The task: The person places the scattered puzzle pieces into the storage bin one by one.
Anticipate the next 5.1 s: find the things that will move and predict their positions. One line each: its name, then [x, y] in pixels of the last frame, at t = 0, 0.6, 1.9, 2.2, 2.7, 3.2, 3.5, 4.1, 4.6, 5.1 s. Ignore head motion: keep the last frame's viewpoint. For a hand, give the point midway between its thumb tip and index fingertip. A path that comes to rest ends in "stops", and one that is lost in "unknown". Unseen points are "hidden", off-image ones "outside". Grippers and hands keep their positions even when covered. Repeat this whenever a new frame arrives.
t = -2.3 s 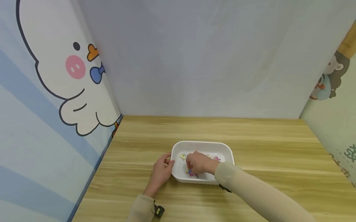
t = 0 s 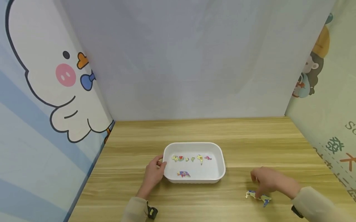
long yellow and blue puzzle piece: [259, 197] [258, 195] [256, 192] [253, 181] [243, 165] [224, 155] [214, 155] [202, 167] stops
right hand: [248, 185] [249, 188] [248, 184] [245, 173] [235, 159] [218, 149] [209, 149] [200, 161] [199, 163] [199, 164]

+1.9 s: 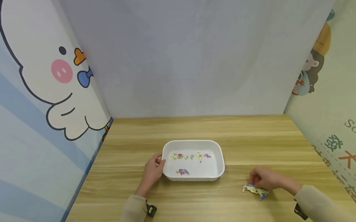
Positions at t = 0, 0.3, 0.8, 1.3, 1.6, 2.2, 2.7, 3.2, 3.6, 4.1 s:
long yellow and blue puzzle piece: [255, 191] [253, 179] [243, 163] [224, 153] [214, 153] [203, 166] [202, 167] stops
right hand: [247, 181] [244, 171] [234, 157] [217, 147] [208, 147] [199, 159] [198, 161] [198, 162] stops

